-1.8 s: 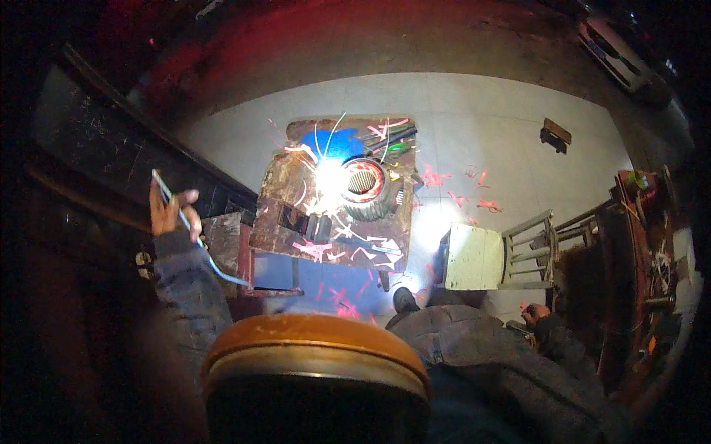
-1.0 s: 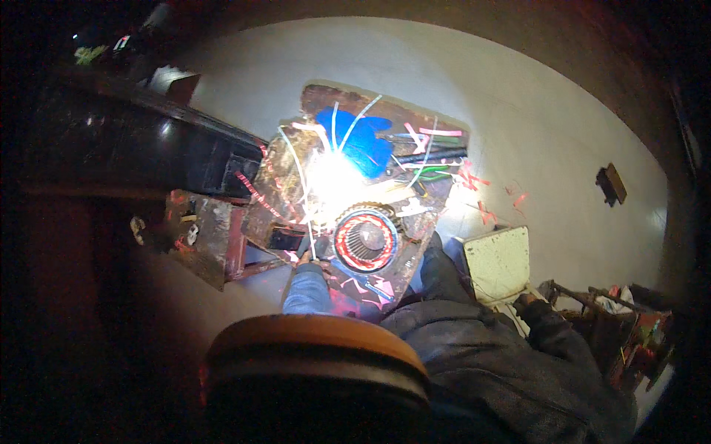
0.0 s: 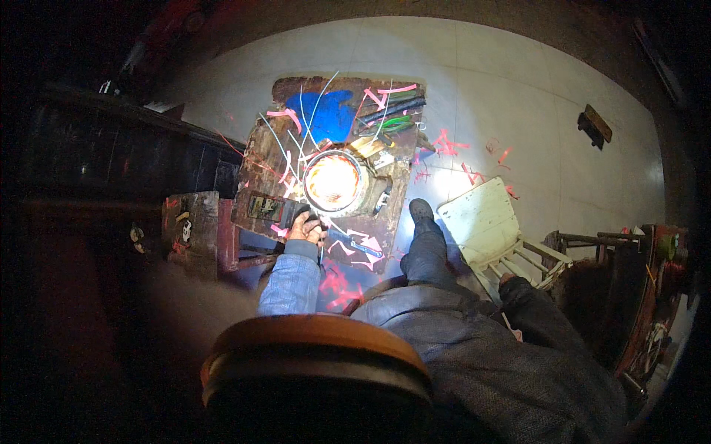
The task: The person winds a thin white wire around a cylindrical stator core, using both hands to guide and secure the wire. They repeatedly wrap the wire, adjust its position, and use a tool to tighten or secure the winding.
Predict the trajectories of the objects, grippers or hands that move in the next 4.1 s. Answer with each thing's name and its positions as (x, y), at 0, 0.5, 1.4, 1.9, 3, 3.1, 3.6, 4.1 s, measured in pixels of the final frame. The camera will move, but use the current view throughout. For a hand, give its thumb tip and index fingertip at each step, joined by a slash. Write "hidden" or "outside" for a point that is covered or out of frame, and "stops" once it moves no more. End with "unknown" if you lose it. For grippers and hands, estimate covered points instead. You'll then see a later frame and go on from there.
thin white insulating sleeve: (300, 189) (307, 201) (415, 121) (390, 168) (379, 182) (382, 185) (392, 191) (402, 197)
pale green wooden chair: (492, 238) (496, 255) hidden hidden hidden hidden hidden hidden
metal scissors: hidden hidden hidden (405, 125) (405, 125) (405, 125) (415, 122) (427, 118)
left hand: (315, 229)/(305, 212) (360, 263)/(358, 246) (401, 246)/(405, 251) (418, 240)/(422, 241) (398, 208)/(399, 209) (407, 216)/(406, 214) (402, 194)/(401, 191) (411, 213)/(414, 206)
right hand: (502, 285)/(505, 283) (517, 275)/(519, 270) (417, 53)/(417, 51) (289, 87)/(283, 91) (441, 126)/(436, 121) (434, 117)/(428, 112) (411, 117)/(408, 113) (441, 118)/(444, 118)

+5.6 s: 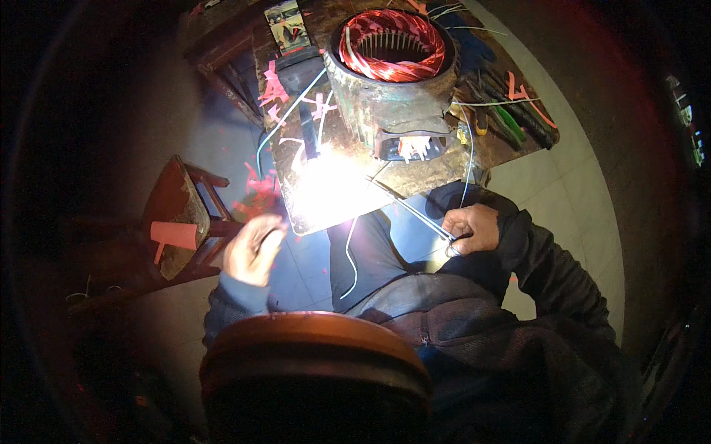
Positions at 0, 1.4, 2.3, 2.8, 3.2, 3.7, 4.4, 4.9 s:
thin white insulating sleeve: (349, 249) (311, 197) (612, 127) (673, 115) (692, 237) hidden (689, 220) (672, 239)
metal scissors: (418, 213) (365, 146) (365, 146) hidden hidden hidden hidden hidden
red copper lead wire: outside outside outside (516, 47) (529, 57) (533, 61) stops
left hand: (282, 240)/(283, 227) (290, 167)/(304, 163) (360, 14)/outside (505, 15)/(511, 9) (570, 37)/(577, 30) (570, 44)/(576, 35) (568, 43)/(579, 38) (570, 50)/(577, 42)
right hand: (450, 255)/(448, 239) (364, 252)/(360, 245) (599, 189)/(588, 176) (637, 102)/(631, 73) (668, 107)/(657, 93) (672, 115)/(666, 111) (677, 125)/(668, 106) (669, 120)/(665, 105)

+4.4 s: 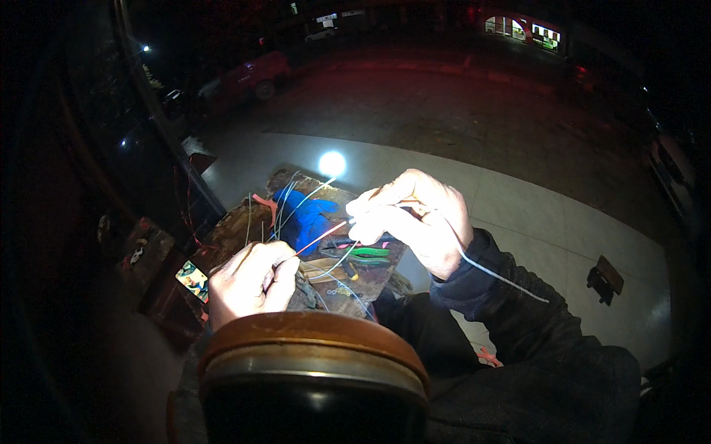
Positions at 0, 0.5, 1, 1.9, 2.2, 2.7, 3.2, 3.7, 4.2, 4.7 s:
thin white insulating sleeve: (455, 242) (448, 273) (433, 271) (427, 270) (423, 282) (427, 256) (421, 260) (420, 263) (417, 266) (413, 275)
red copper lead wire: (319, 239) (321, 239) (323, 242) (323, 243) (323, 243) (323, 242) (326, 241) (325, 243) (325, 244) (346, 247)
left hand: (289, 261)/(287, 257) (294, 261)/(291, 255) (295, 261)/(294, 256) (296, 262)/(296, 255) (296, 265)/(296, 255) (292, 263)/(291, 257) (293, 262)/(293, 255) (292, 264)/(293, 256) (295, 266)/(294, 258) (328, 255)/(337, 240)
right hand: (380, 213)/(369, 207) (373, 219)/(366, 211) (368, 231)/(355, 210) (372, 230)/(358, 215) (369, 235)/(355, 226) (370, 228)/(363, 223) (370, 227)/(361, 221) (370, 224)/(362, 220) (371, 228)/(362, 221) (365, 240)/(355, 233)

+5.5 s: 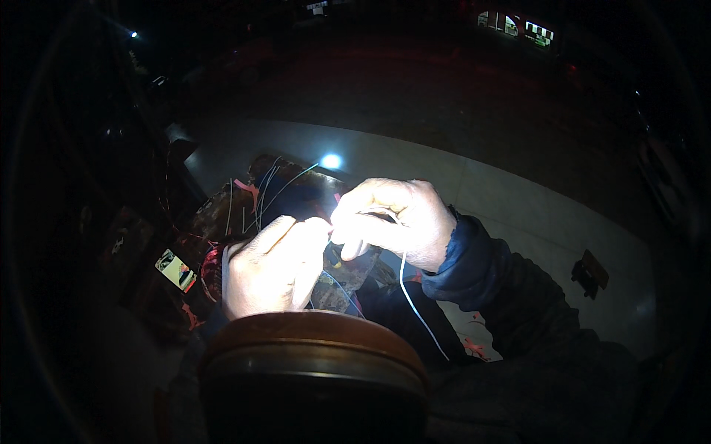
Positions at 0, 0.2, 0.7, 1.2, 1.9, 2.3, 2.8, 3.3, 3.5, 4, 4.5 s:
thin white insulating sleeve: (402, 264) (398, 268) (400, 267) (400, 267) (392, 266) (368, 275) (375, 244) (349, 175) (337, 169) (339, 156) (303, 172)
red copper lead wire: (330, 233) (327, 234) hidden hidden hidden hidden (208, 278) (259, 233) (262, 235) (244, 236) (238, 237)
left hand: (310, 242)/(320, 230) (309, 240)/(317, 230) (309, 244)/(318, 232) (307, 249)/(316, 235) (302, 248)/(309, 232) (295, 243)/(298, 234) (301, 246)/(300, 223) (248, 251)/(246, 232) (248, 257)/(247, 239) (233, 253)/(237, 240) (226, 248)/(233, 244)
right hand: (350, 230)/(341, 221) (346, 229)/(338, 222) (347, 230)/(338, 220) (347, 223)/(335, 220) (338, 228)/(328, 221) (323, 235)/(317, 226) (331, 233)/(321, 223) (321, 200)/(316, 197) (296, 210)/(294, 207) (271, 203)/(268, 211) (251, 223)/(248, 226)

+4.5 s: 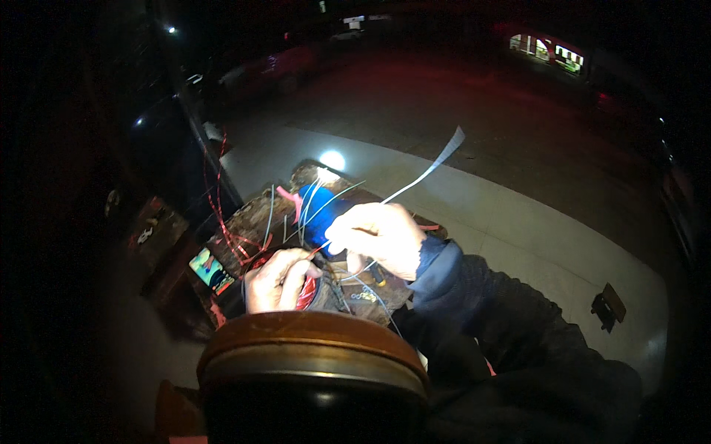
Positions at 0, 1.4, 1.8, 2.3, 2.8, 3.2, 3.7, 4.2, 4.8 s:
thin white insulating sleeve: (400, 191) (381, 193) (377, 207) (363, 202) (358, 205) (351, 204) (345, 204) (366, 219) (366, 219)
red copper lead wire: (318, 250) (307, 264) (308, 265) (309, 265) (311, 266) (312, 268) (314, 268) (284, 286) (284, 286)
left hand: (301, 260)/(308, 256) (300, 267)/(307, 268) (296, 271)/(304, 266) (295, 274)/(304, 272) (305, 278)/(309, 275) (305, 279)/(312, 276) (308, 281)/(315, 278) (171, 263)/(165, 254) (195, 269)/(190, 254)
right hand: (339, 237)/(332, 239) (321, 249)/(315, 255) (319, 248)/(312, 250) (313, 253)/(321, 265) (319, 259)/(318, 260) (316, 259)/(320, 265) (321, 264)/(319, 261) (370, 273)/(360, 255) (400, 276)/(395, 269)

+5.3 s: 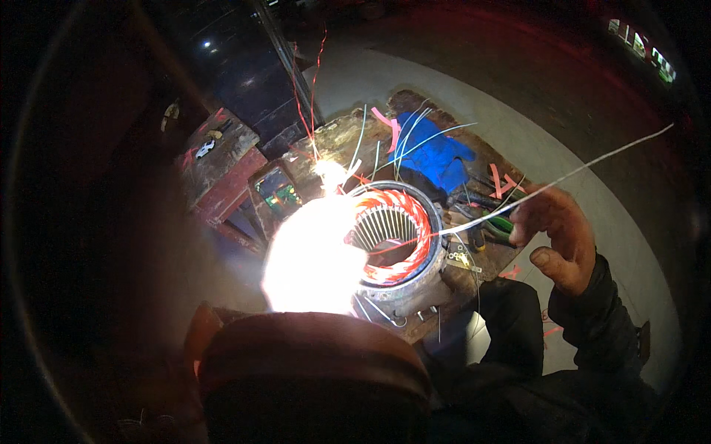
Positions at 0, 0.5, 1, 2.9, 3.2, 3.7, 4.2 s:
thin white insulating sleeve: (558, 180) (584, 231) (582, 210) (585, 219) (578, 220) (567, 244) (559, 219)
red copper lead wire: (400, 244) (445, 242) hidden hidden hidden hidden (423, 249)
left hand: (344, 243)/(331, 208) (443, 252)/(451, 231) (464, 256)/(463, 242) (441, 243)/(440, 242) (437, 250)/(438, 240) (441, 256)/(437, 252) (440, 261)/(438, 247)
right hand: (537, 258)/(527, 198) (537, 241)/(519, 232) (528, 229)/(520, 218) (555, 221)/(546, 212) (538, 227)/(537, 224) (499, 257)/(486, 238) (486, 238)/(490, 232)

